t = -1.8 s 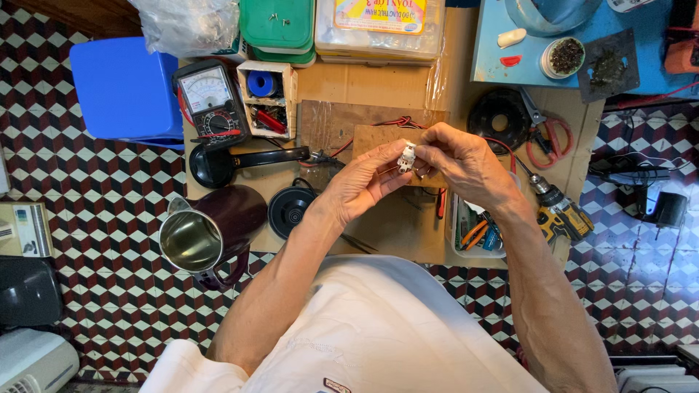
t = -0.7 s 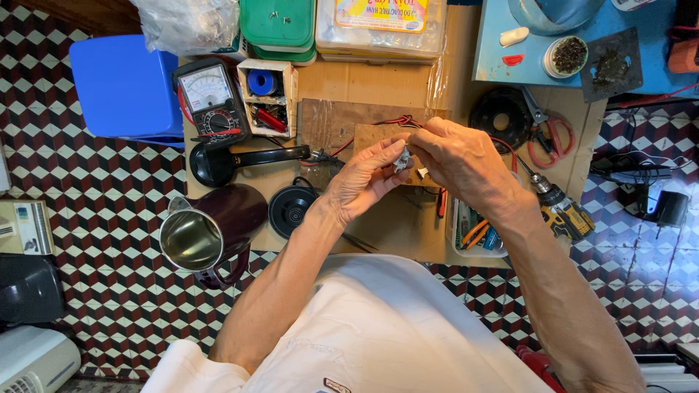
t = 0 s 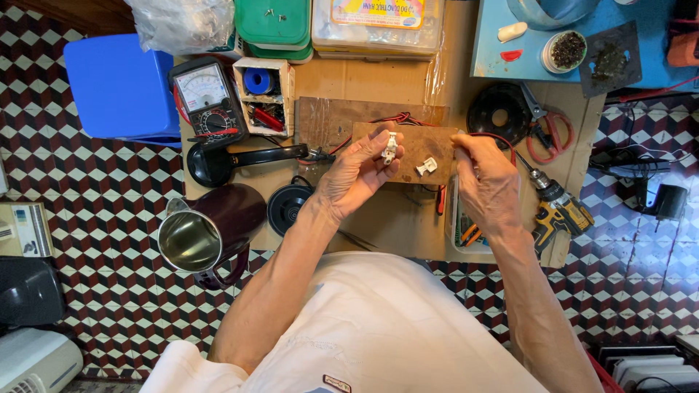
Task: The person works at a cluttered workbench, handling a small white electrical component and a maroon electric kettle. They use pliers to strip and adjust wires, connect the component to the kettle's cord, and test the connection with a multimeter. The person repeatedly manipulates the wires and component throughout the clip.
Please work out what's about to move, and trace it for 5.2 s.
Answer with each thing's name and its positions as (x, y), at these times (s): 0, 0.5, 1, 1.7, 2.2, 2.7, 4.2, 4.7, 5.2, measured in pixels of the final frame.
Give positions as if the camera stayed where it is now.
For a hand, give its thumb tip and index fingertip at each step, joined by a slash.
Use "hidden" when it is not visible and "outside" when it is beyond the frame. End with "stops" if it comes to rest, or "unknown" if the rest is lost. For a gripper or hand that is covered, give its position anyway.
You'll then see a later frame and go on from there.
white switch body with metal contacts: (390, 148) (386, 152) (410, 162) (419, 147) (429, 149) (433, 149) (430, 158) stops
small white plastic switch cap: (427, 166) (427, 168) (440, 147) (437, 134) (444, 141) (448, 140) (442, 151) (442, 150) hidden
left hand: (378, 136)/(389, 129) (376, 141)/(384, 133) (404, 153)/(409, 143) (402, 144)/(409, 130) (414, 137)/(424, 129) (418, 138)/(428, 130) (423, 142)/(434, 137) (424, 142)/(434, 137) (428, 147)/(428, 131)
right hand: (457, 154)/(455, 138) (434, 177)/(430, 156) (440, 155)/(440, 150) (418, 158)/(430, 140) (432, 164)/(444, 137) (437, 164)/(449, 129) (433, 169)/(440, 140) (437, 164)/(447, 137) (437, 169)/(448, 134)

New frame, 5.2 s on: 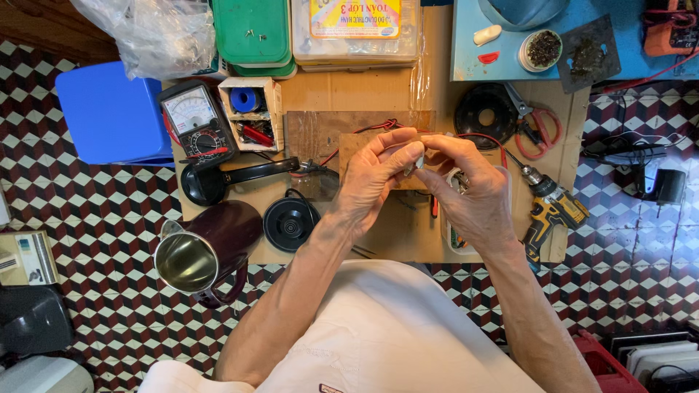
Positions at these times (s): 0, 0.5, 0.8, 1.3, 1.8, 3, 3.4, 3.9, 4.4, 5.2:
white switch body with metal contacts: (414, 164) (422, 157) (423, 158) (428, 163) (431, 164) (424, 173) (417, 173) stops
left hand: (410, 151)/(410, 135) (421, 167)/(413, 140) (423, 170)/(414, 141) (424, 174)/(420, 143) (425, 179)/(418, 145) (415, 161)/(420, 148) (406, 157)/(413, 148) (401, 157)/(413, 150) (402, 155)/(411, 158) (401, 155)/(410, 142)
right hand: (418, 174)/(426, 138) (421, 184)/(434, 148) (424, 187)/(437, 156) (425, 189)/(441, 165) (427, 189)/(448, 167) (422, 188)/(434, 157) (409, 192)/(420, 153) (411, 185)/(416, 154) (416, 192)/(410, 167) (423, 197)/(427, 163)

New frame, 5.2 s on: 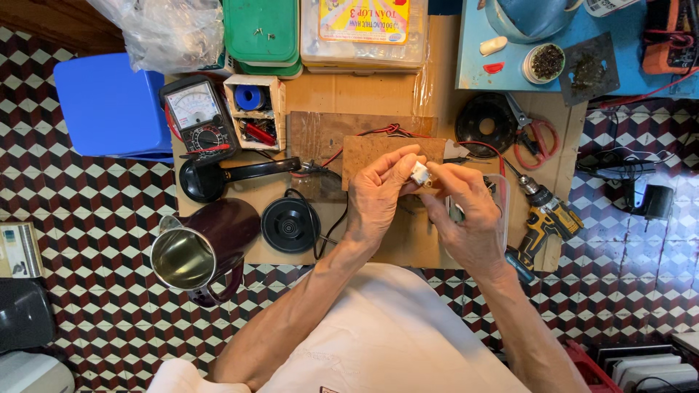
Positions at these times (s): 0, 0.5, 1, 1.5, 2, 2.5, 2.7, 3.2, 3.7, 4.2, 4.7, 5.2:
white switch body with metal contacts: (419, 175) (413, 166) (428, 200) (429, 208) (425, 202) (418, 185) (418, 180) (422, 190) (417, 201) (424, 195) (418, 195) (407, 194)
left hand: (407, 160)/(416, 148) (399, 168)/(400, 144) (414, 211)/(420, 186) (418, 222)/(420, 197) (415, 214)/(418, 194) (404, 191)/(411, 175) (401, 186)/(413, 174) (417, 208)/(417, 179) (426, 208)/(417, 193) (418, 204)/(415, 188) (412, 204)/(406, 194) (405, 200)/(396, 185)
right hand: (428, 202)/(433, 168) (414, 178)/(421, 163) (432, 215)/(438, 189) (436, 222)/(438, 197) (434, 216)/(434, 194) (452, 186)/(429, 176) (444, 191)/(433, 174) (447, 192)/(437, 185) (457, 192)/(434, 187) (446, 192)/(436, 183) (436, 205)/(429, 185) (413, 209)/(424, 183)

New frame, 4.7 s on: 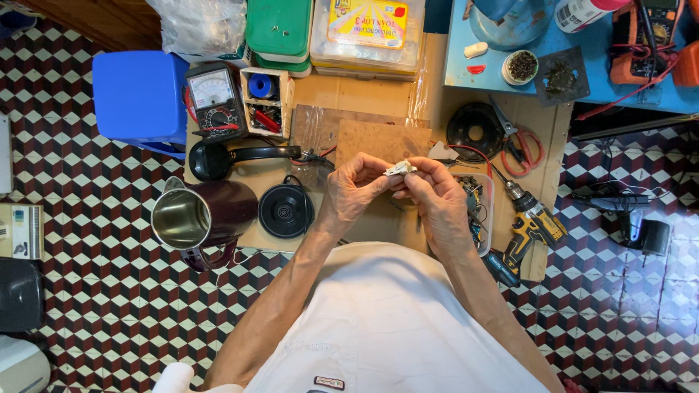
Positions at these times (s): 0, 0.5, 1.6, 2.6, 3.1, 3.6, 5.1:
white switch body with metal contacts: (399, 169) (387, 165) (394, 70) (390, 67) (397, 64) (408, 58) (386, 152)
left hand: (393, 176)/(389, 170) (387, 172)/(378, 156) (392, 83)/(387, 72) (386, 84)/(389, 68) (391, 83)/(398, 63) (398, 80)/(402, 47) (378, 159)/(384, 143)
right hand: (413, 176)/(408, 161) (393, 179)/(403, 155) (368, 130)/(380, 118) (367, 131)/(377, 122) (366, 132)/(376, 122) (366, 133)/(375, 121) (475, 178)/(472, 171)

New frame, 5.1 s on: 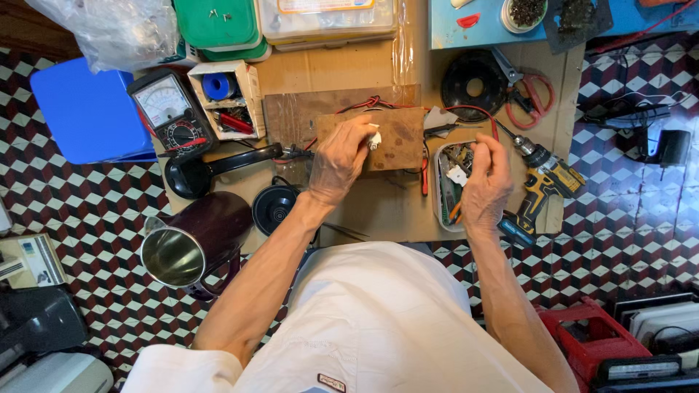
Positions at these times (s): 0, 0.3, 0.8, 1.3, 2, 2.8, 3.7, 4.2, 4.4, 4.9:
red multimeter probe: (494, 129) (494, 129) (494, 129) (494, 129) (494, 129) (541, 155) (521, 158) (380, 135) (381, 122) (221, 136)
black multimeter probe: (440, 130) (440, 130) (440, 130) (440, 130) (440, 130) (459, 174) (515, 125) (377, 115) (376, 100) (322, 99)
left hand: (366, 142)/(371, 126) (359, 160)/(378, 132) (355, 211)/(359, 195) (385, 219)/(382, 211) (392, 170)/(393, 171) (448, 212)/(454, 195) (411, 227)/(414, 208) (322, 88)/(370, 70) (314, 107)/(312, 106) (376, 168)/(404, 176)
right hand: (482, 147)/(478, 138) (443, 179)/(443, 176) (444, 122)/(442, 116) (484, 142)/(498, 146) (493, 143)/(495, 149) (549, 145)/(531, 138) (504, 142)/(512, 140) (394, 164)/(384, 162) (402, 152)/(382, 147) (377, 128)/(365, 119)

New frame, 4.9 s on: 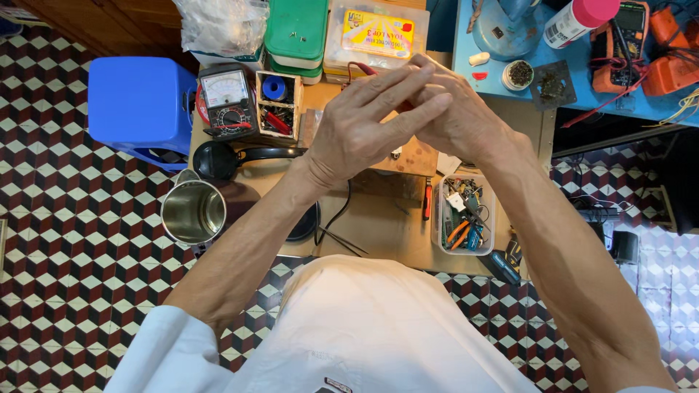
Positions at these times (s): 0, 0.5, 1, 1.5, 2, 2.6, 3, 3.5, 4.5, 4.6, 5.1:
red multimeter probe: (329, 71) (194, 12) (372, 162) (383, 159) (387, 159) (390, 158) (387, 158) (382, 158) (389, 155) stops
black multimeter probe: (368, 100) (330, 81) (426, 179) (407, 161) stops
left hand: (414, 119)/(443, 98) outside (375, 161)/(373, 159) (383, 160)/(386, 141) (385, 159)/(391, 141) (388, 156)/(391, 139) (383, 155)/(388, 136) (382, 156)/(387, 139) (385, 158)/(394, 137) stops
right hand: (406, 118)/(402, 106) (319, 68)/outside (431, 181)/(422, 177) (408, 158)/(401, 146) (407, 161)/(400, 148) (409, 158)/(403, 145) (407, 159)/(401, 145) (405, 160)/(399, 144) (408, 158)/(401, 144) stops

